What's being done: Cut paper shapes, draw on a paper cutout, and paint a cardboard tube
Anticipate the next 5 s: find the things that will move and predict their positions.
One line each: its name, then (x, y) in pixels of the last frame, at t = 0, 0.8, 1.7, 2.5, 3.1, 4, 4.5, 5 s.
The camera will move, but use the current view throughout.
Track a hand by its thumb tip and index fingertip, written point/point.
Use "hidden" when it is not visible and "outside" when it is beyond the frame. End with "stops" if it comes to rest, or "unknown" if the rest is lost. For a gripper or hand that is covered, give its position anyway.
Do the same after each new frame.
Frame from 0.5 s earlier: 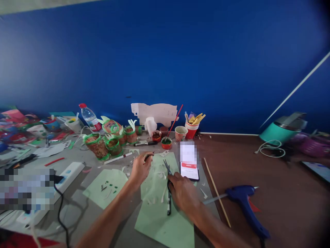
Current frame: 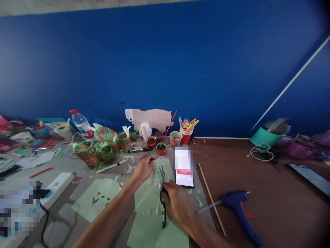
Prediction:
white paper cutout sheet: (149, 118) (149, 118) (149, 118) (149, 118) (149, 118) (151, 116) (134, 91) (156, 154)
black scissors: (164, 181) (164, 180) (165, 179) (164, 178) (164, 179) (163, 177) (165, 189) (165, 189)
small white paper scrap: (159, 161) (158, 159) (152, 153) (147, 157) (147, 157) (147, 157) (147, 157) hidden
left hand: (152, 161)/(156, 159) (154, 160)/(156, 157) (150, 153)/(148, 155) unknown
right hand: (165, 192)/(161, 190) (165, 189)/(161, 187) (165, 189)/(162, 188) (165, 189)/(162, 187) (165, 190)/(162, 189) (164, 189)/(162, 186) (163, 183)/(161, 175) (183, 166)/(180, 161)

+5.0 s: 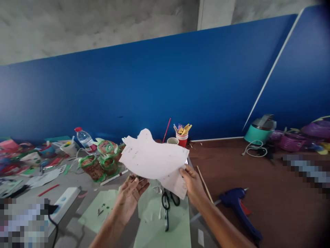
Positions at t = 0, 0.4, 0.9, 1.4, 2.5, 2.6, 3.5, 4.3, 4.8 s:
white paper cutout sheet: (154, 161) (157, 168) (161, 165) (169, 163) (173, 158) (172, 159) (165, 153) (158, 158) (140, 149)
left hand: (138, 178)/(137, 175) (133, 166)/(132, 161) (136, 168)/(135, 161) (139, 172)/(140, 170) (142, 174)/(144, 170) (145, 177)/(146, 173) (147, 178)/(146, 171) (147, 179)/(149, 172) (139, 172)/(137, 168)
right hand: (178, 168)/(176, 165) (182, 166)/(179, 161) (162, 209)/(157, 186) (175, 172)/(175, 179) (178, 170)/(184, 178) (178, 170)/(184, 178) (171, 178)/(173, 164) (177, 175)/(175, 166) (166, 197)/(169, 192)

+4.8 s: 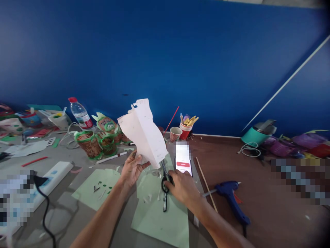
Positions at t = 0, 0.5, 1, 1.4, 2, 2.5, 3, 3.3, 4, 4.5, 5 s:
white paper cutout sheet: (144, 132) (145, 134) (146, 139) (145, 140) (141, 140) (121, 163) (142, 171) stops
black and clear pen: (165, 199) (165, 199) (165, 199) (160, 199) (157, 198) (193, 165) (183, 180) (187, 179) (186, 172) (183, 177) (166, 173)
left hand: (143, 155)/(140, 151) (142, 155)/(140, 150) (143, 155)/(142, 151) (147, 159)/(145, 151) (163, 165)/(161, 161) (155, 184)/(148, 183) (171, 219)/(172, 225) (176, 222)/(184, 198) (176, 235)/(169, 201) (183, 244)/(178, 207) (183, 243)/(181, 208)
right hand: (166, 181)/(169, 177) (170, 178)/(170, 170) (169, 181)/(163, 178) (164, 188)/(162, 191) (163, 191)/(160, 192) (185, 167)/(175, 159) (175, 177)/(169, 170) (178, 174)/(172, 165) (176, 169)/(170, 168) (174, 169)/(172, 162) (164, 174)/(159, 173)

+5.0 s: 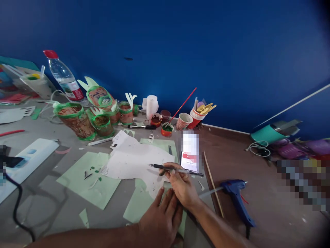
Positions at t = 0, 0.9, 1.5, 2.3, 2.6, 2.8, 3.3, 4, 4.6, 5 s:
black and clear pen: (175, 169) (176, 170) (184, 166) (180, 175) (179, 176) (179, 176) (178, 176) (178, 177) (179, 175) (182, 173)
right hand: (171, 170)/(165, 166) (168, 171)/(167, 169) (175, 166)/(172, 166) (167, 174)/(164, 174) (167, 174)/(164, 174) (166, 174)/(163, 175) (165, 175)/(162, 175) (165, 175)/(162, 176) (166, 173)/(163, 174) (169, 171)/(166, 172)

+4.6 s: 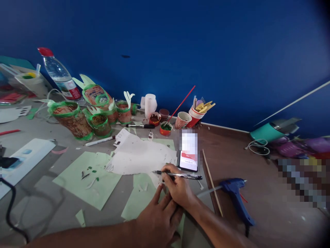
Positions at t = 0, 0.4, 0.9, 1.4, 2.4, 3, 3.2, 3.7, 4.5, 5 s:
black and clear pen: (177, 174) (181, 172) (185, 169) (179, 177) (179, 176) (177, 177) (177, 177) (177, 177) (178, 175) (181, 173)
right hand: (165, 173)/(161, 173) (167, 170)/(165, 172) (171, 167)/(169, 170) (166, 175)/(162, 175) (165, 175)/(162, 174) (164, 175)/(161, 174) (164, 175)/(161, 174) (164, 175)/(160, 174) (165, 173)/(162, 173) (167, 171)/(165, 173)

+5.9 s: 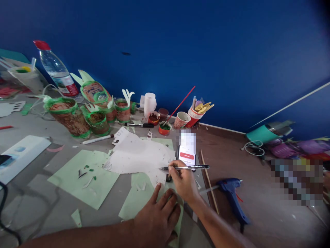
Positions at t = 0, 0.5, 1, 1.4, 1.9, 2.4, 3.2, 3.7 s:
black and clear pen: (184, 167) (181, 178) (177, 178) (187, 172) (187, 169) (186, 167) stops
right hand: (170, 166)/(168, 169) (167, 176)/(163, 175) (164, 176)/(160, 174) (172, 169)/(169, 168) (173, 165)/(171, 168) (171, 166)/(170, 169) stops

